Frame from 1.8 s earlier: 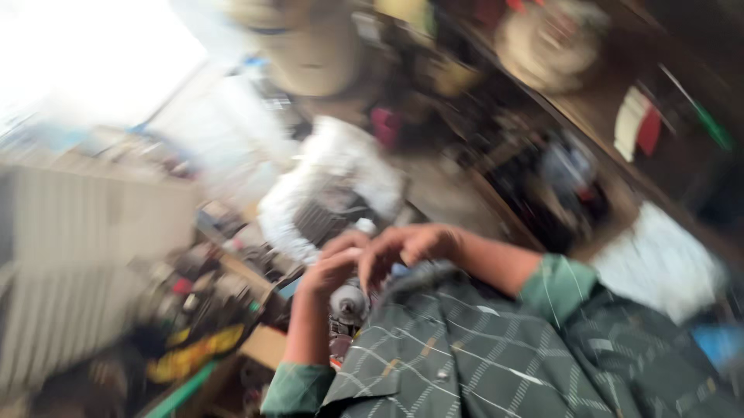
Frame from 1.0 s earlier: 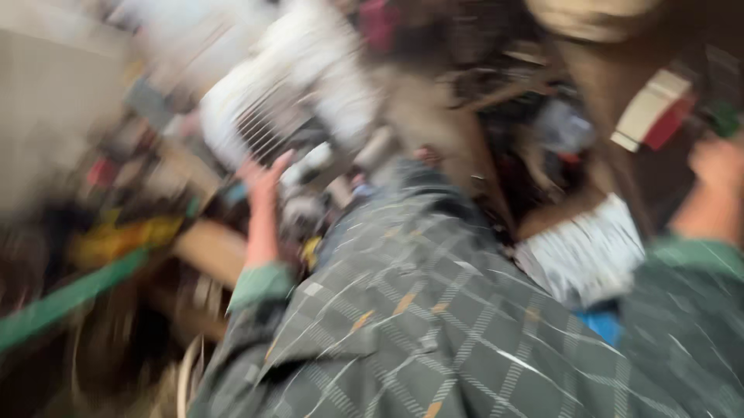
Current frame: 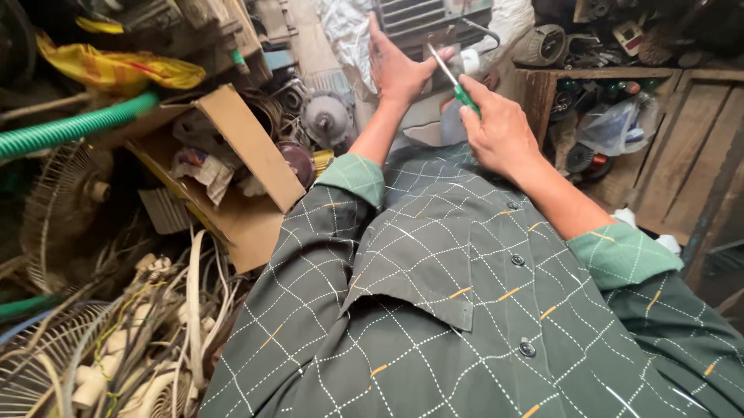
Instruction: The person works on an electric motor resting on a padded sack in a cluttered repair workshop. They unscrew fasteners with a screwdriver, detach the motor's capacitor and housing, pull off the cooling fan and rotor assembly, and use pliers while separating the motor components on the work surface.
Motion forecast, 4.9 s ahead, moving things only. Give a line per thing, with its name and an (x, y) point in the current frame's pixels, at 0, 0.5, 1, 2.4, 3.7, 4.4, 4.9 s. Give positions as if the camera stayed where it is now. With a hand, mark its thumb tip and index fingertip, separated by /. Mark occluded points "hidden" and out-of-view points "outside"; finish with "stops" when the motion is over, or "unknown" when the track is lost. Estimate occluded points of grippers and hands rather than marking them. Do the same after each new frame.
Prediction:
green-handled screwdriver: (458, 88) (459, 98) (457, 99) (477, 64) (489, 43) (494, 63) (514, 77)
white cylindrical capacitor with bracket: (458, 66) (458, 66) (458, 66) (458, 66) (475, 66) stops
left hand: (452, 47)/(363, 9) (468, 48)/(380, 12) (471, 51)/(388, 17) (479, 47)/(404, 15) (440, 73)/(450, 71) (468, 56)/(487, 57) (483, 54)/(494, 53)
right hand: (463, 108)/(462, 75) (471, 104)/(472, 71) (476, 105)/(479, 78) (491, 126)/(494, 126) (493, 103)/(483, 85) (486, 100)/(490, 78) (502, 105)/(507, 79)

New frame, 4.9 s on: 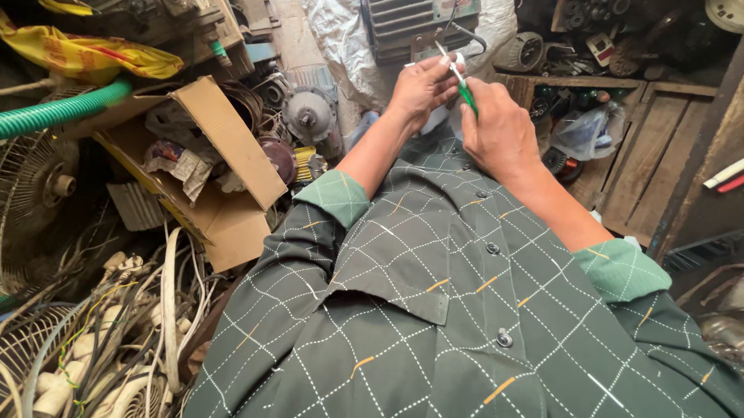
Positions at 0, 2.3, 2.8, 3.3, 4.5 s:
green-handled screwdriver: (462, 84) (446, 57) (450, 70) (438, 73) (436, 50)
white cylindrical capacitor with bracket: (436, 67) (425, 75) (425, 75) (422, 77) (421, 67)
left hand: (449, 53)/(460, 52) (426, 44)/(431, 16) (425, 35)/(425, 30) (397, 58)/(395, 47) (412, 36)/(416, 27)
right hand: (464, 107)/(469, 80) (445, 104)/(459, 80) (455, 99)/(457, 84) (437, 95)/(452, 94) (439, 80)/(439, 69)

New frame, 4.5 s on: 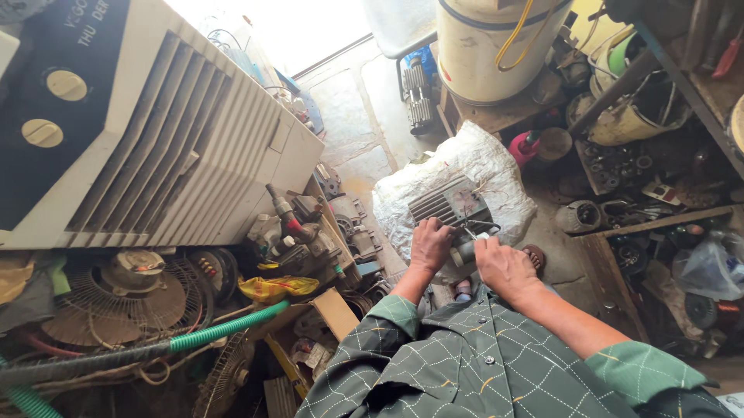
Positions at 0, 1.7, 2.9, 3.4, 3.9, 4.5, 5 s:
left hand: (457, 233)/(457, 227) (468, 254)/(472, 258) (469, 240)/(476, 244) stops
right hand: (484, 255)/(482, 248) (568, 232)/(566, 229) unknown

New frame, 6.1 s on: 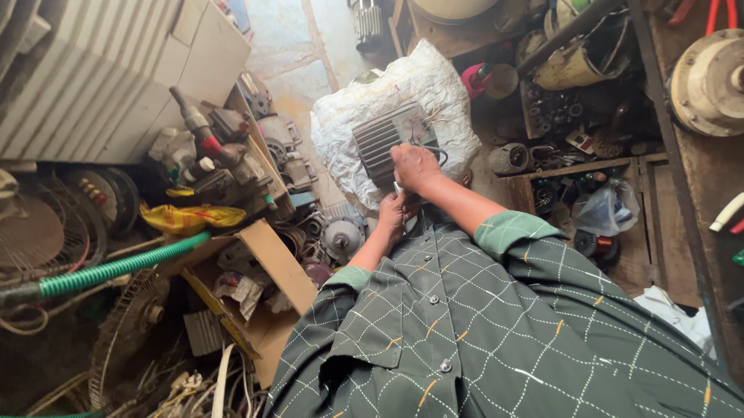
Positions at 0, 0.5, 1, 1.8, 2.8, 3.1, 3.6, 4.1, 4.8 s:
left hand: (411, 177)/(415, 182) (414, 179)/(420, 186) (416, 180)/(419, 185) (414, 180)/(417, 185) (416, 181)/(418, 184) (416, 181)/(417, 186) (415, 182)/(417, 186) (414, 189)/(410, 193) (422, 188)/(416, 191)
right hand: (396, 162)/(396, 157) (400, 162)/(401, 157) (397, 166)/(405, 157) (398, 166)/(407, 163) (395, 165)/(412, 158) (394, 166)/(411, 160) (405, 170)/(410, 165) (414, 170)/(421, 168) (419, 171)/(419, 165)

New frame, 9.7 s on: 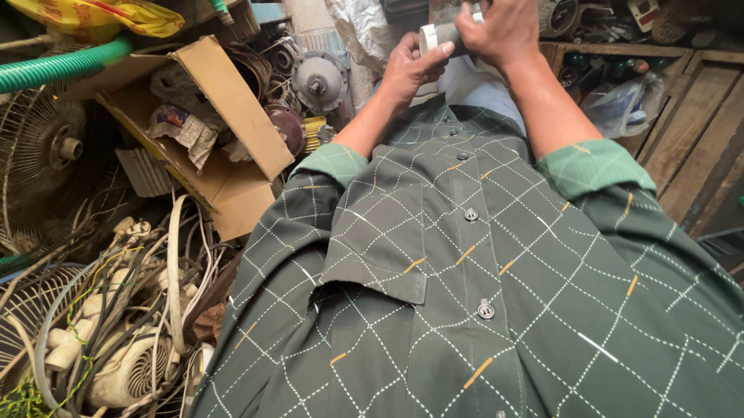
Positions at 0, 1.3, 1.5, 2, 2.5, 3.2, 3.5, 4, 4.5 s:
white cylindrical capacitor with bracket: (448, 36) (609, 129) (704, 148) outside outside stops
black cable with frayed wire ends: hidden (668, 126) outside outside outside hidden hidden hidden hidden
left hand: (455, 39)/(440, 36) (561, 116)/(550, 102) (650, 128)/(619, 122) outside/(719, 101) outside/(706, 79) (637, 70)/(654, 88) (593, 34)/(602, 51) (469, 28)/(471, 45) (464, 15)/(468, 14)
right hand: (465, 3)/(478, 6) (640, 138)/(644, 141) (740, 186)/(739, 190) outside outside (674, 109)/(686, 92) (630, 71)/(647, 48) (501, 44)/(512, 33) (459, 26)/(465, 22)

